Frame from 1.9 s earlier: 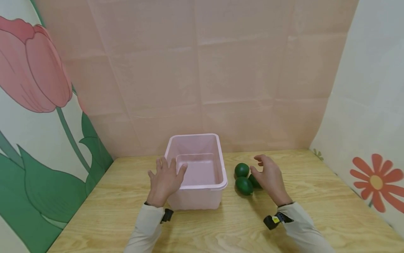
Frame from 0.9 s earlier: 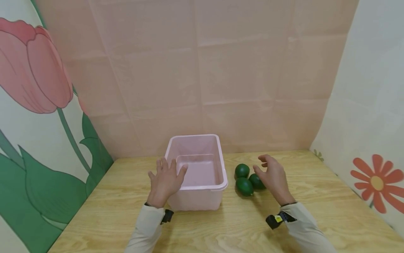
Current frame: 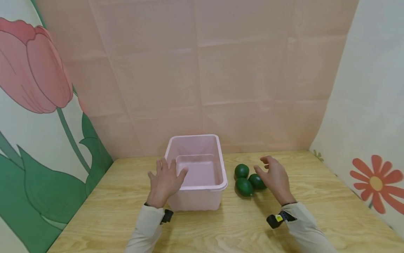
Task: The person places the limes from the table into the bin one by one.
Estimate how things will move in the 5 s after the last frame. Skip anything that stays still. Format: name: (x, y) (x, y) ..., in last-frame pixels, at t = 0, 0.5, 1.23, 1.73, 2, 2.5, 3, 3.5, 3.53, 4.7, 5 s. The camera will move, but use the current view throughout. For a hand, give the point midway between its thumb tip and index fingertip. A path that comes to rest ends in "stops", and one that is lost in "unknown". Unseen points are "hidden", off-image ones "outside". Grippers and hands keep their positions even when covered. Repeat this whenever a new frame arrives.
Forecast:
right hand: (266, 163) (267, 163) (270, 166) (269, 169) (269, 169) (266, 173) (264, 177) stops

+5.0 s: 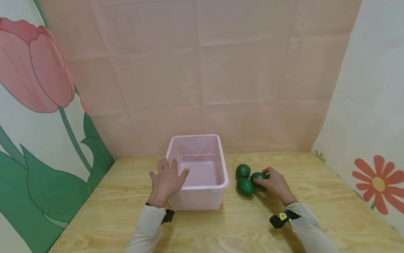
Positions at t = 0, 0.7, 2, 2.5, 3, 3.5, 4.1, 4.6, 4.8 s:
green lime: (259, 180) (259, 177) (259, 173) (258, 172) (258, 172) (258, 171) stops
right hand: (267, 177) (266, 174) (264, 171) (264, 169) (264, 169) stops

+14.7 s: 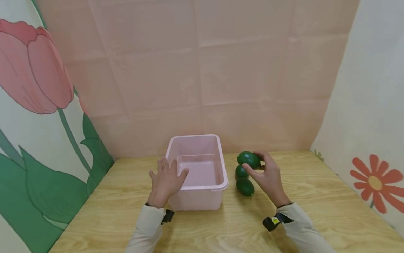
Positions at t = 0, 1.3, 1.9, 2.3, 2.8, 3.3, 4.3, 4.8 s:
green lime: (249, 160) (248, 159) (246, 159) (246, 158) (245, 159) (243, 159) (238, 161) (236, 163)
right hand: (256, 159) (255, 159) (254, 158) (254, 158) (252, 158) (250, 159) (246, 161) (243, 163)

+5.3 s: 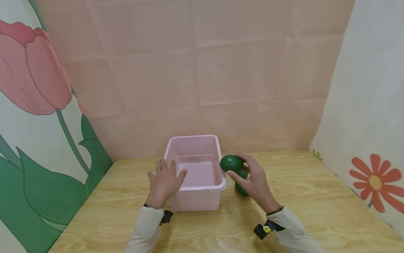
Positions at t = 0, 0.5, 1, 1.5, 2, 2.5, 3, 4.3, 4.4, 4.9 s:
green lime: (232, 164) (228, 164) (223, 165) (198, 185) (198, 185) hidden hidden hidden hidden hidden

